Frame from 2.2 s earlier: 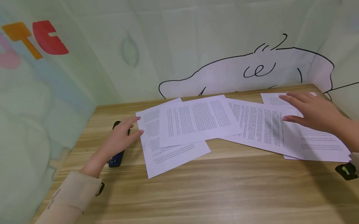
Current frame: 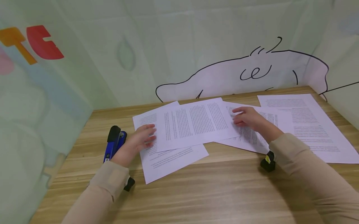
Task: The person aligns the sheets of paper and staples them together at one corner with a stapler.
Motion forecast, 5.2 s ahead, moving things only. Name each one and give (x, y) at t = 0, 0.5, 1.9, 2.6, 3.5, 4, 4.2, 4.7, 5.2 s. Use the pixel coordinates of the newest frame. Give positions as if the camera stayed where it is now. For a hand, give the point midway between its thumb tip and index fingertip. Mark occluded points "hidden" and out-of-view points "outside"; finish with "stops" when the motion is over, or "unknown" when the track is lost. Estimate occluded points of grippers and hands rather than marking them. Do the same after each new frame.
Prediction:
printed sheet of paper: (195, 123) (195, 123) (197, 116) (200, 116) (205, 129) (208, 137) (210, 142) (211, 148) (211, 156)
left hand: (149, 128) (149, 127) (154, 129) (158, 132) (154, 131) (159, 141) (161, 146) (166, 152) (172, 152)
right hand: (225, 115) (224, 116) (226, 113) (229, 114) (234, 113) (235, 117) (235, 118) (234, 119) (231, 122)

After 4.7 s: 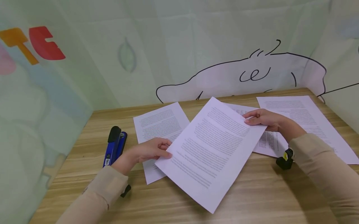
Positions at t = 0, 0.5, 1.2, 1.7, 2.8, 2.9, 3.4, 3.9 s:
printed sheet of paper: (212, 149) (212, 157) (213, 165) (212, 161) (217, 170) (215, 171) (214, 175) (213, 176)
left hand: (168, 153) (174, 152) (184, 150) (181, 146) (176, 145) (176, 146) (176, 146) (172, 144)
right hand: (234, 120) (231, 123) (226, 126) (231, 119) (228, 139) (227, 140) (225, 144) (229, 139)

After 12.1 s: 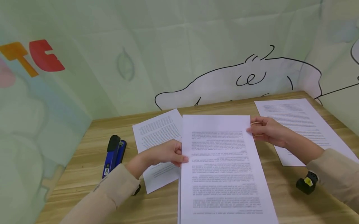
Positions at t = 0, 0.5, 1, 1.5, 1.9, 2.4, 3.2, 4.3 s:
printed sheet of paper: (222, 168) (218, 176) (216, 178) stops
left hand: (183, 159) (182, 162) (177, 159) (171, 156) (147, 139) (139, 138) (137, 140) (131, 140)
right hand: (240, 127) (233, 137) (230, 139) (232, 138) (234, 131) (212, 123) (185, 125) (178, 130)

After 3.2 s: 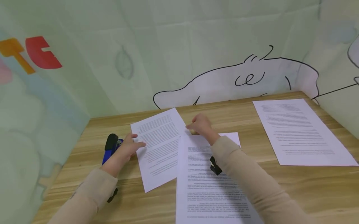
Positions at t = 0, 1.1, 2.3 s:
printed sheet of paper: (163, 146) (162, 144) (157, 128)
right hand: (183, 125) (177, 130) (176, 117)

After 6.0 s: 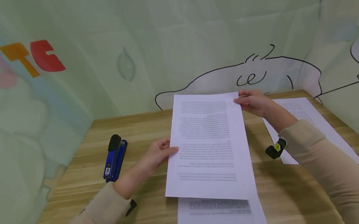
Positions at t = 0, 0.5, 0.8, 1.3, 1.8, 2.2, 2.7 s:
printed sheet of paper: (208, 143) (210, 148) (209, 154) (215, 164) (215, 174) (214, 175) (214, 177)
right hand: (227, 98) (227, 103) (224, 106) (229, 117) (226, 132) stops

